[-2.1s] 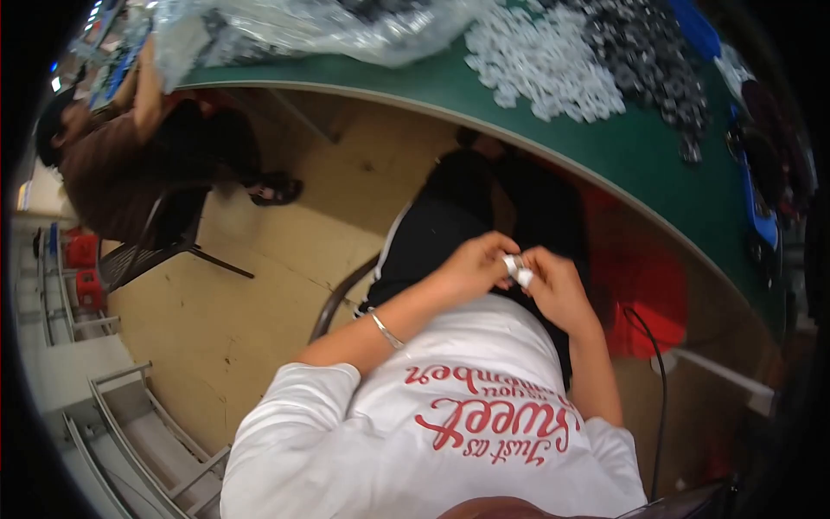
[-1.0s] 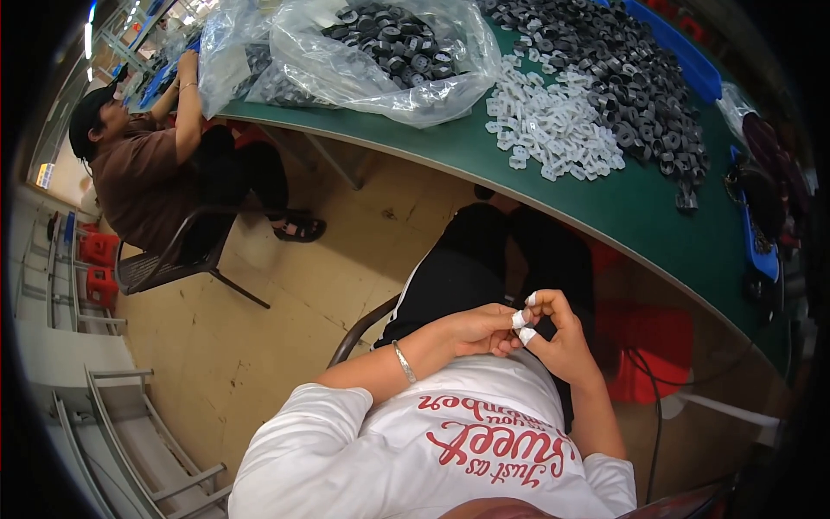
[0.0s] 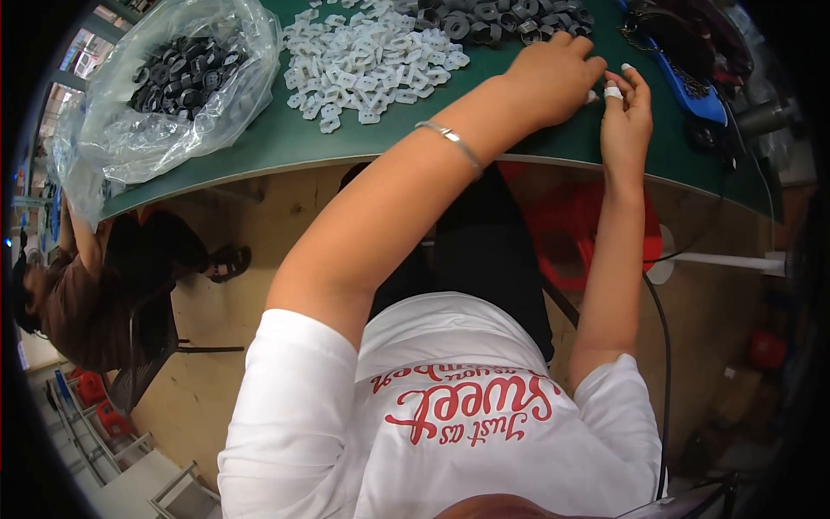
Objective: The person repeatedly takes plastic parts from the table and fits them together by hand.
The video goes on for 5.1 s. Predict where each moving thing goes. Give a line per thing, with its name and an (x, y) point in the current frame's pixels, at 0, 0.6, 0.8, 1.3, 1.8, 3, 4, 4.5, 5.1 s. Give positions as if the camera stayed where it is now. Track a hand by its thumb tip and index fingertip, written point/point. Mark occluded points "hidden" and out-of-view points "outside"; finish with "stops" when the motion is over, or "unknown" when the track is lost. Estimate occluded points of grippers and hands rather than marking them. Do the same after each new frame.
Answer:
white plastic insert: hidden hidden hidden (479, 44) (430, 255) (440, 254) (440, 261) hidden hidden
left hand: (587, 89)/(602, 61) (542, 90)/(534, 76) (556, 120)/(530, 126) (418, 235)/(447, 246) (411, 229)/(433, 248) (428, 248)/(442, 256) (426, 254)/(436, 263) stops
right hand: (611, 85)/(623, 69) (593, 77)/(603, 64) (549, 61)/(541, 47) (485, 56)/(487, 47) (442, 258)/(440, 248) (445, 253)/(440, 246) (447, 259)/(439, 252) stops

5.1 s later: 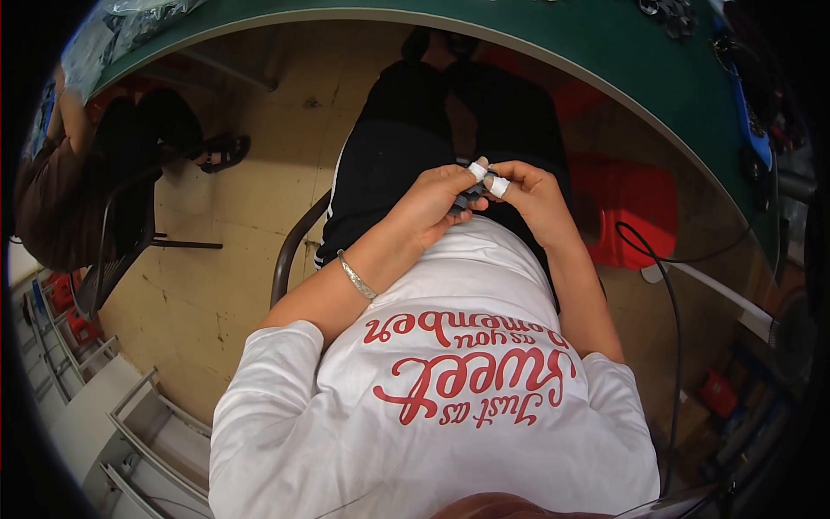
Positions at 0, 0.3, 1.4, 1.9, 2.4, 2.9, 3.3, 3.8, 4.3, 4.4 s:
dark gray plastic shell: hidden hidden hidden (444, 140) (473, 167) (478, 170) (485, 165) stops
white plastic insert: hidden hidden hidden outside (501, 155) (494, 162) (493, 161) (506, 160) (498, 155) (495, 154)
left hand: (475, 164)/(477, 177) (486, 176)/(482, 180) unknown
right hand: (492, 184)/(485, 174) (500, 183)/(495, 169) (574, 69)/(576, 45) outside (515, 161)/(510, 147) (503, 170)/(501, 156) (507, 163)/(502, 147) (513, 164)/(507, 145) (507, 163)/(509, 155) (504, 164)/(506, 154)

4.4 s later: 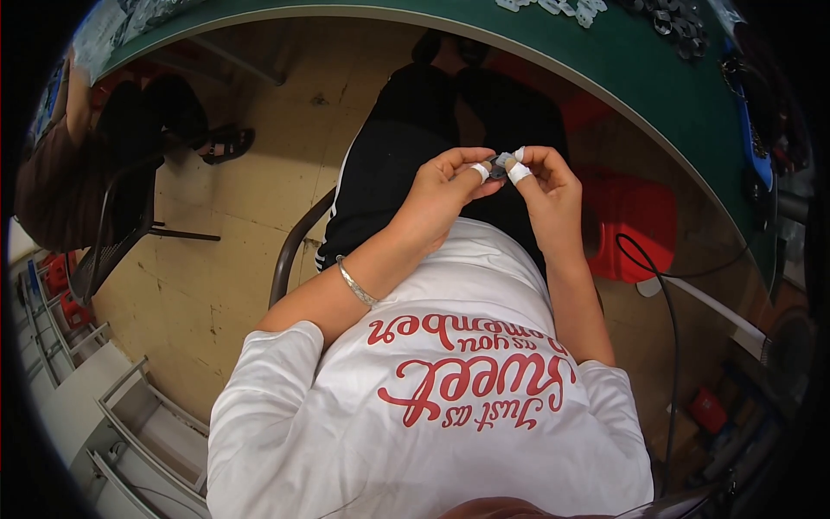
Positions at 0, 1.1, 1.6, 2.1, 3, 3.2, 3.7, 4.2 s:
dark gray plastic shell: (497, 169) (488, 175) (483, 183) (484, 181) (490, 183) (494, 182) (495, 186) hidden
white plastic insert: (504, 160) (491, 173) hidden hidden hidden hidden hidden hidden
left hand: (484, 165)/(493, 157) (483, 170)/(487, 163) (484, 183)/(489, 172) (479, 178)/(489, 170) (494, 196)/(493, 175) (495, 201)/(497, 172) (491, 200)/(500, 172) outside
right hand: (512, 170)/(515, 161) (496, 182)/(494, 165) (496, 190)/(495, 173) (496, 187)/(495, 173) (506, 190)/(509, 171) (513, 180)/(510, 164) (510, 181)/(512, 164) (595, 23)/(604, 16)

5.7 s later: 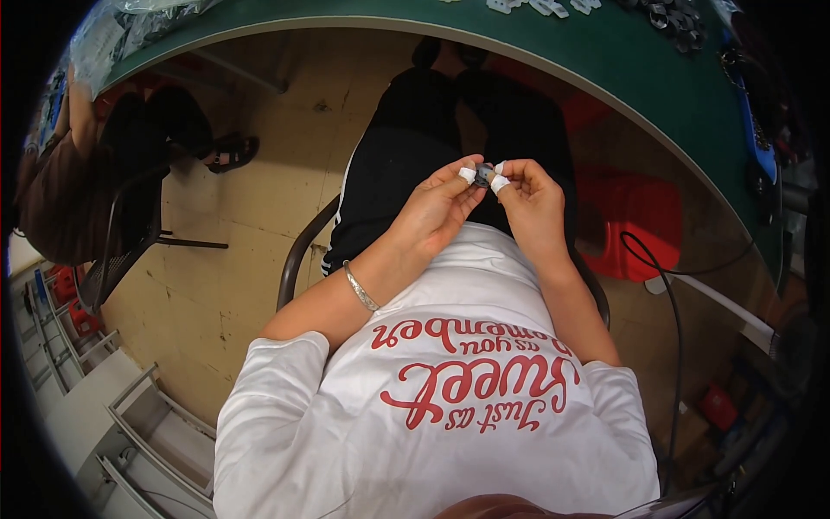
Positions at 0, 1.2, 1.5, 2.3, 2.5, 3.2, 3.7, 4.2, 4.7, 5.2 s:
dark gray plastic shell: (482, 175) (482, 180) (482, 184) (489, 200) (493, 201) (492, 188) hidden hidden hidden hidden
left hand: (466, 170)/(479, 161) (481, 184)/(482, 173) (481, 186)/(485, 174) (484, 188)/(487, 190) (491, 191)/(492, 193) (489, 205)/(493, 178) unknown
right hand: (498, 179)/(498, 172) (498, 187)/(491, 176) (500, 183)/(490, 176) (500, 206)/(496, 198) (503, 207)/(501, 193) (508, 184)/(504, 160) (653, 76)/(657, 60) (648, 77)/(655, 67) (648, 76)/(651, 72) (641, 51)/(655, 43)

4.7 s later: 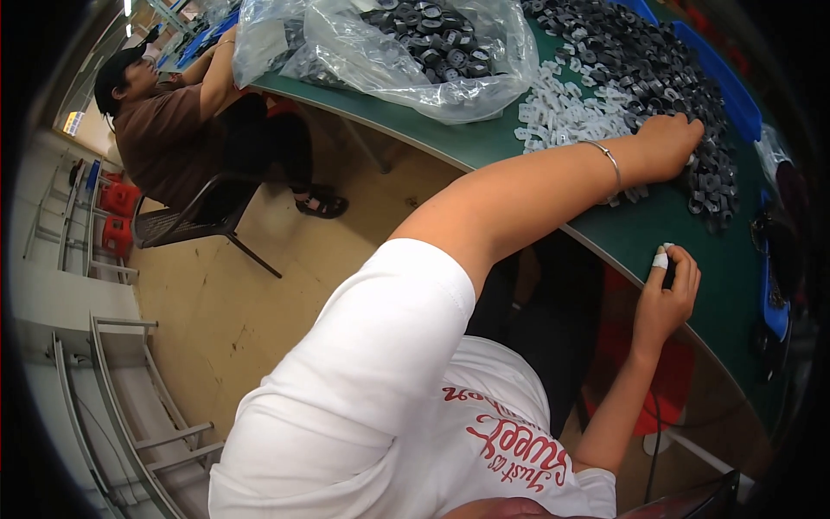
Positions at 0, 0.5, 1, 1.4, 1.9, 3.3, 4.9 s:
dark gray plastic shell: hidden hidden hidden (530, 281) (526, 311) (523, 320) (524, 311)
dark gray plastic shell: hidden (647, 237) (647, 237) (646, 220) hidden hidden hidden
handful of dark gray plastic shells: hidden (684, 170) (597, 157) (518, 291) (512, 320) (512, 334) (501, 331)
white plastic insert: hidden hidden hidden hidden hidden (570, 280) (530, 310)
left hand: (689, 165)/(691, 144) (704, 147)/(694, 146) (613, 120)/(622, 129) (531, 252)/(545, 265) (534, 287)/(551, 301) (529, 284)/(540, 314) (517, 302)/(526, 312)
right hand: (667, 257)/(669, 253) (664, 236)/(679, 228) (606, 234)/(625, 215) (640, 220)/(649, 211) (657, 204)/(663, 188) (578, 286)/(582, 268) (529, 317)/(533, 311)

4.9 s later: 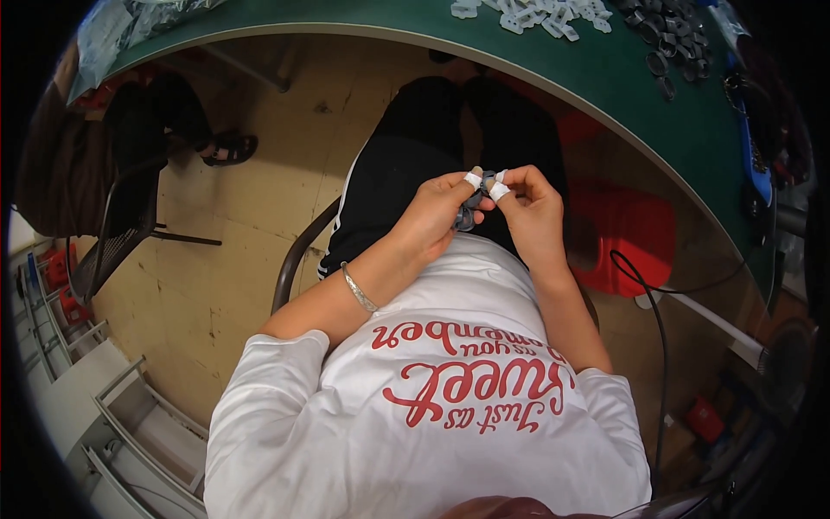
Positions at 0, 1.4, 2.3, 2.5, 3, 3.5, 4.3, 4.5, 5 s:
dark gray plastic shell: (486, 183) (496, 212) (494, 194) (495, 202) (498, 203) (498, 196) hidden hidden hidden
handful of dark gray plastic shells: (466, 214) hidden (460, 228) (461, 239) (461, 241) (460, 211) (442, 129) (454, 208) (462, 213)
white plastic insert: (493, 180) (500, 209) hidden hidden hidden hidden hidden hidden hidden
white plastic insert: hidden hidden hidden hidden hidden hidden hidden (588, 22) (501, 173)
left hand: (474, 175)/(489, 185) (492, 203)/(499, 200) (483, 186)/(486, 184) (491, 189)/(494, 210) (497, 204)/(502, 202) (493, 214)/(499, 183) (455, 77)/(490, 50) (479, 151)/(502, 159) (478, 160)/(496, 169)
right hand: (494, 189)/(497, 181) (501, 207)/(506, 198) (497, 199)/(494, 189) (507, 203)/(506, 194) (508, 206)/(509, 195) (516, 187)/(516, 173) (581, 29)/(590, 25) (591, 27)/(598, 26) (514, 178)/(513, 168)

